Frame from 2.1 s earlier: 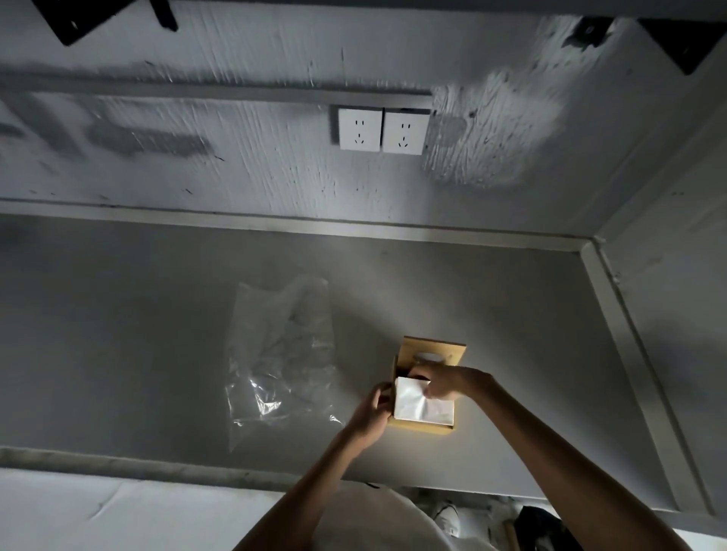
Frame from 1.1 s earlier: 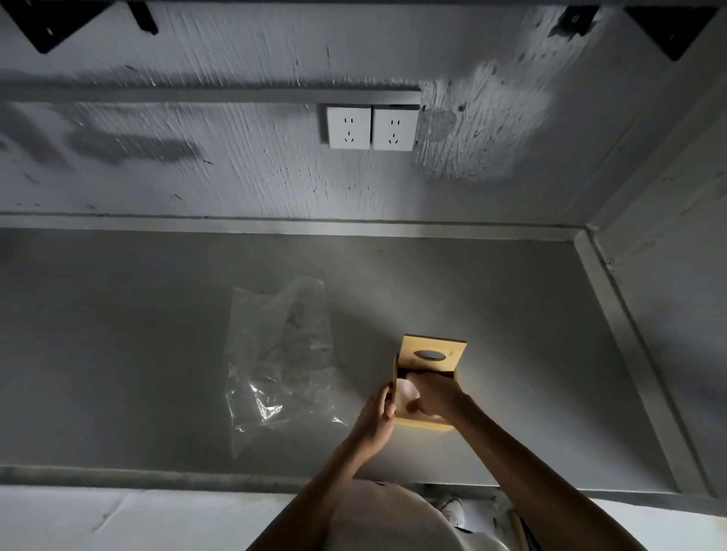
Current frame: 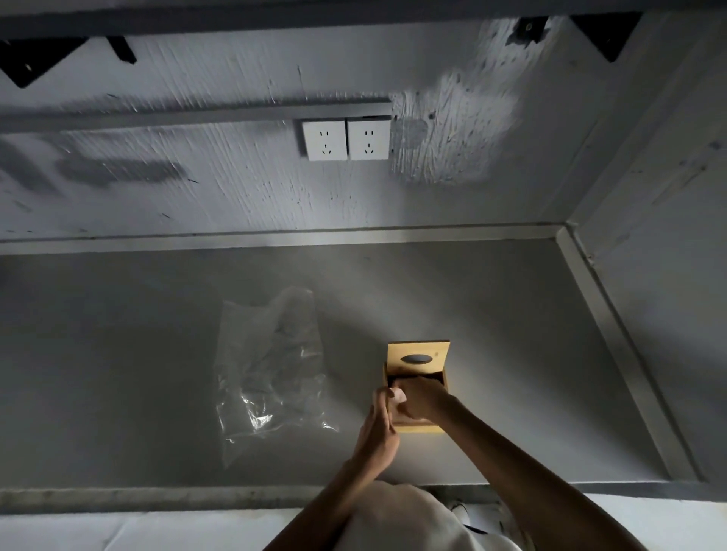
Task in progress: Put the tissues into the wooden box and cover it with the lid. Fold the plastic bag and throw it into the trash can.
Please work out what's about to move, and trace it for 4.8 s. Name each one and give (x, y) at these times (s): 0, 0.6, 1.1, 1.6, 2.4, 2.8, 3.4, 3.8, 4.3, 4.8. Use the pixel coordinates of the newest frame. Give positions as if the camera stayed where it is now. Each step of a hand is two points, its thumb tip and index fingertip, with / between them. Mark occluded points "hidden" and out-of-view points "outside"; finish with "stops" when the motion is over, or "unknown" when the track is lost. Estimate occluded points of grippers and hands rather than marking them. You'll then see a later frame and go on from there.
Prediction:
stack of white tissues: (404, 407) (422, 405) (428, 411) (428, 411) (421, 394) (425, 346) (420, 333) (422, 333) hidden hidden
wooden tissue box with lid: (417, 392) (419, 396) (423, 394) (422, 397) (418, 397) (422, 349) (420, 337) stops
clear plastic bag: (271, 369) (271, 369) (271, 369) (271, 369) (271, 369) (271, 369) (271, 369) (271, 369) (269, 369) (277, 346)
left hand: (387, 417)/(401, 395) (397, 409)/(401, 390) (383, 363)/(372, 354) (403, 389)/(395, 374) (404, 407)/(398, 392) (409, 372)/(411, 345) (404, 353)/(399, 331) (370, 349)/(372, 335) (224, 429)/(222, 440) (223, 392)/(223, 389)
right hand: (400, 404)/(399, 396) (444, 415)/(447, 412) (497, 364)/(465, 360) (459, 387)/(453, 371) (451, 405)/(445, 397) (438, 359)/(432, 353) (438, 350)/(437, 333) (446, 358)/(460, 343) (320, 404)/(323, 419) (321, 389)/(324, 386)

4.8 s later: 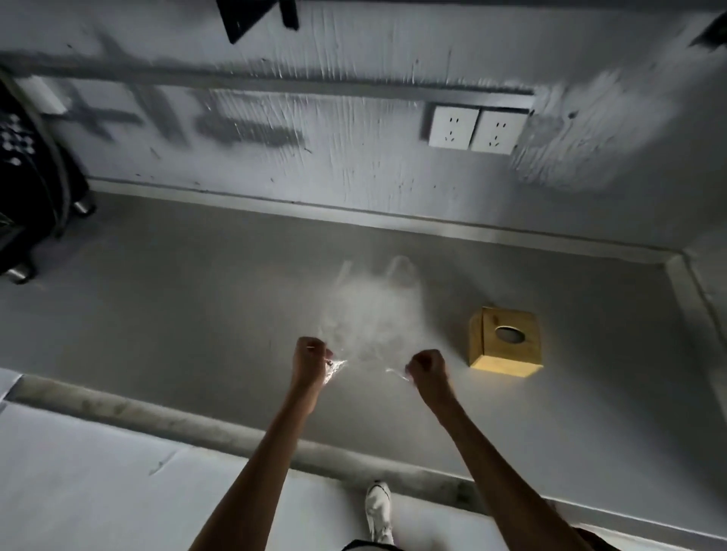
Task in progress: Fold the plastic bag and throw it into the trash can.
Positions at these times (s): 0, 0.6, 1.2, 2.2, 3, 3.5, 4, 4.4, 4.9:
clear plastic bag: (373, 318) (618, 399) outside hidden hidden hidden hidden hidden hidden
left hand: (322, 350)/(324, 347) (489, 395)/(495, 394) unknown
right hand: (410, 367)/(414, 365) outside unknown

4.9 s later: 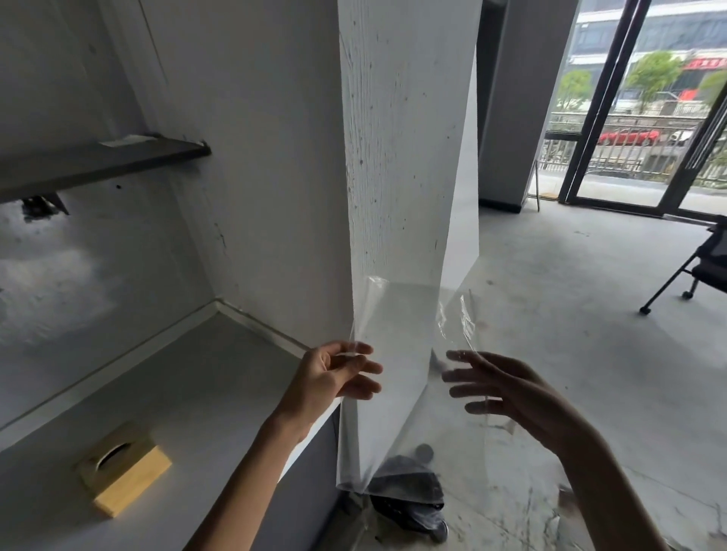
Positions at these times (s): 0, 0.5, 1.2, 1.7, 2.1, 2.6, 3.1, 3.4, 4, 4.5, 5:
clear plastic bag: (411, 386) (436, 389) (439, 392) (451, 393) (457, 388) (464, 380) (470, 357) (440, 358) (462, 317) (496, 308) (487, 304)
left hand: (365, 358)/(372, 353) (378, 360)/(387, 353) (377, 368)/(386, 360) (392, 370)/(398, 357) (489, 295)/(481, 289) (499, 282)/(488, 276) (396, 321)/(406, 318) (404, 326)/(408, 318) (428, 296)/(437, 280) (451, 270)/(463, 274) (430, 273)/(465, 257)
right hand: (473, 357)/(449, 353) (501, 308)/(474, 328) (503, 323)/(480, 332) (509, 346)/(499, 347) (484, 346)/(478, 345) (512, 355)/(505, 351) (529, 321)/(518, 318) (492, 346)/(487, 333) (506, 320)/(510, 313) (566, 296)/(563, 298) (524, 274)/(520, 263)

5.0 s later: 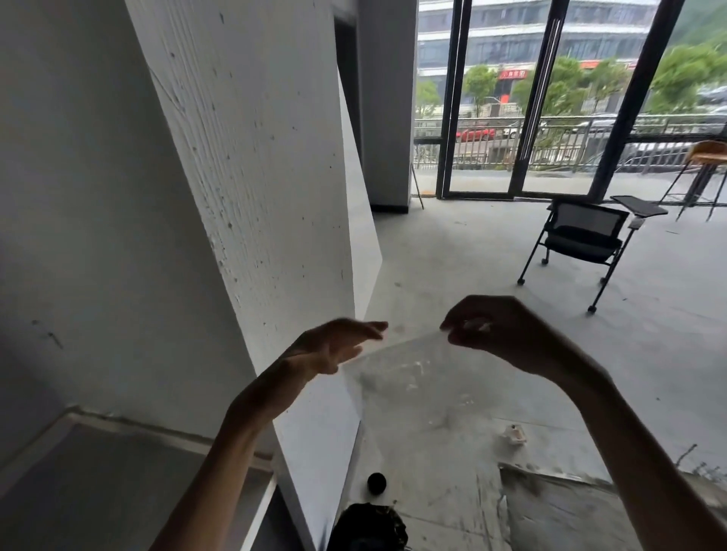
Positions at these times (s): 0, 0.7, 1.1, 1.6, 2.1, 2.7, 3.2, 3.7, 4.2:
clear plastic bag: (420, 390) (391, 358) (407, 357) (419, 385) (416, 396) (378, 439) (377, 512) (358, 535) (363, 541)
left hand: (346, 366)/(383, 337) (372, 358)/(377, 351) (376, 370)/(381, 348) (368, 358)/(383, 359) (352, 394)/(380, 370) (373, 433)/(372, 442) (367, 516)/(365, 513) (345, 547)/(341, 542) (342, 546)/(338, 538)
right hand: (448, 338)/(442, 330) (412, 362)/(402, 344) (433, 364)/(424, 338) (445, 353)/(452, 356) (433, 374)/(438, 358) (390, 437)/(393, 428) (384, 519)/(383, 511) (375, 543)/(367, 532) outside/(362, 549)

